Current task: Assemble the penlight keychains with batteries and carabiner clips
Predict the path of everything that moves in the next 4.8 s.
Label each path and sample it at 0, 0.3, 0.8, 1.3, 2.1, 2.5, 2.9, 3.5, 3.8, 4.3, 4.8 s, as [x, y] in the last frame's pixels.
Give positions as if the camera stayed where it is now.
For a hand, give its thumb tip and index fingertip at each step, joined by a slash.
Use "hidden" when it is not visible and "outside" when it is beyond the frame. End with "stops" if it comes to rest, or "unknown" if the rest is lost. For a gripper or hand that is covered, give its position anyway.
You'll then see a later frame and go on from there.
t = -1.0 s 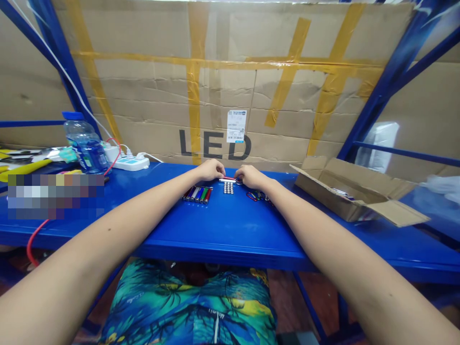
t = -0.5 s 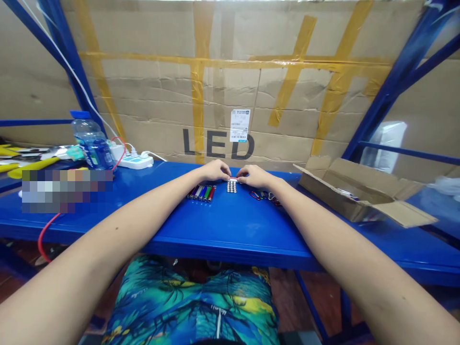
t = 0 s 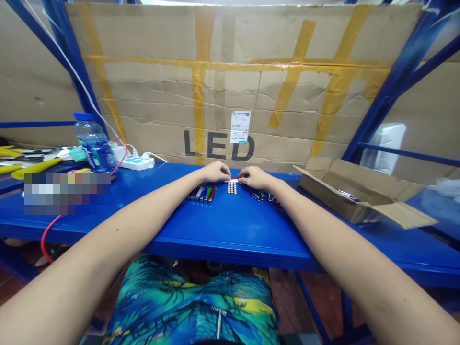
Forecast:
red penlight body: [213, 194] [213, 194] [213, 195] [225, 195] [245, 196] [243, 190] [242, 187] [242, 175] stops
left hand: [230, 180]/[231, 179] [221, 176]/[222, 177] [214, 188]/[214, 188] [216, 186]/[217, 188] [228, 190]/[231, 191] [225, 192]/[228, 194] [224, 195]/[227, 197] [236, 168]/[241, 170] [238, 166]/[243, 167] [228, 189]/[232, 192] [228, 200]/[231, 200]
right hand: [240, 181]/[237, 180] [240, 172]/[236, 175] [222, 192]/[210, 196] [214, 199]/[219, 203] [252, 201]/[245, 198] [248, 194]/[244, 195] [245, 192]/[244, 193] [243, 177]/[240, 177] [241, 173]/[240, 172] [249, 177]/[243, 178] [245, 181]/[238, 180]

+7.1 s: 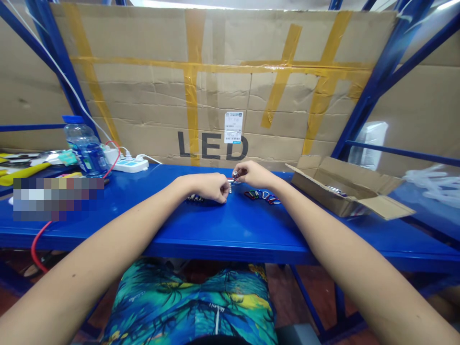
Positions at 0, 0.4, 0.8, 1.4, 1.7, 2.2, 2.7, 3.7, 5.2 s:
red penlight body: [235, 175] [234, 174] [231, 169] [213, 161] [216, 161] [229, 167] [228, 164] [230, 165] [232, 165]
left hand: [220, 200]/[222, 201] [231, 170]/[236, 172] [230, 169]/[231, 167] [212, 152]/[213, 152] [222, 160]/[223, 158] [230, 167]/[230, 168] [229, 166]/[231, 166] [229, 164]/[230, 168] [232, 167]/[232, 169]
right hand: [240, 180]/[235, 178] [235, 180]/[234, 178] [230, 174]/[229, 175] [213, 189]/[211, 191] [227, 168]/[228, 169] [231, 165]/[234, 166] [229, 164]/[234, 167] [235, 164]/[236, 166] [233, 165]/[238, 168]

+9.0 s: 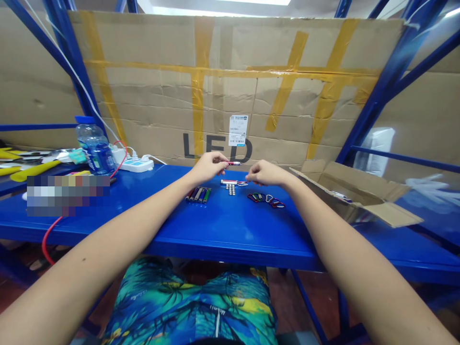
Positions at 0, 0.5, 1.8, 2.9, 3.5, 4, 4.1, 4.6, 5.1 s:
left hand: [228, 164]/[230, 164] [225, 161]/[225, 159] [239, 168]/[234, 171] [238, 165]/[233, 165] [235, 169]/[234, 169] [234, 165]/[234, 165] [234, 166]/[236, 162] [235, 173]/[234, 175] [235, 171]/[231, 176]
right hand: [244, 180]/[251, 184] [247, 205]/[248, 203] [240, 174]/[241, 168] [238, 175]/[241, 172] [240, 168]/[241, 165] [237, 170]/[242, 168] [237, 171]/[243, 170] [239, 179]/[244, 175] [238, 177]/[244, 179]

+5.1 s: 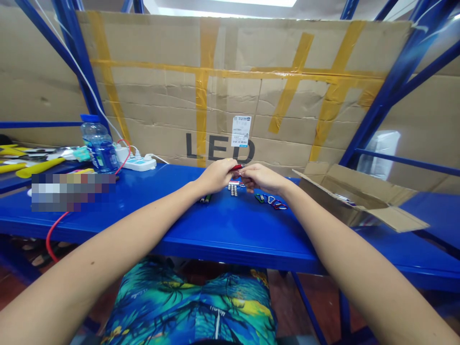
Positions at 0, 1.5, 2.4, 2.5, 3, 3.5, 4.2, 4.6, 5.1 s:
red carabiner clip: [241, 175] [244, 166] [245, 172] [246, 172] [244, 171] hidden hidden hidden hidden
left hand: [237, 172]/[233, 176] [235, 167]/[233, 169] [225, 157]/[228, 158] [225, 156]/[228, 156] [224, 155]/[226, 156] [234, 151]/[232, 165] [215, 139]/[230, 159] stops
right hand: [241, 178]/[246, 179] [244, 168]/[241, 168] [243, 174]/[242, 174] [243, 173]/[244, 172] [241, 175]/[242, 174] [238, 170]/[238, 176] stops

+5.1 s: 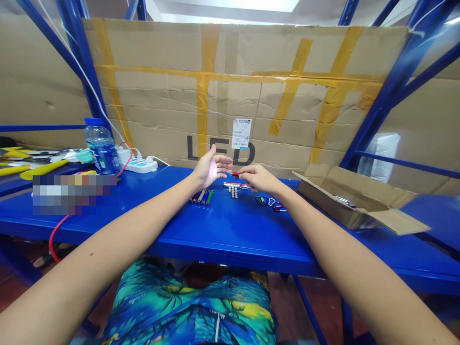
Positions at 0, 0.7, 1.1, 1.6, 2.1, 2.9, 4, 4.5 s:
left hand: [216, 142]/[231, 161] [216, 142]/[232, 162] [217, 142]/[232, 162] [217, 143]/[232, 162] [214, 142]/[232, 160] [238, 167]/[237, 167] [225, 178]/[231, 179] [225, 180]/[231, 181]
right hand: [239, 176]/[235, 180] [240, 175]/[236, 179] [240, 173]/[238, 179] [241, 173]/[239, 178] [240, 173]/[239, 179] [238, 172]/[236, 179] [249, 180]/[240, 181] [249, 183]/[236, 182]

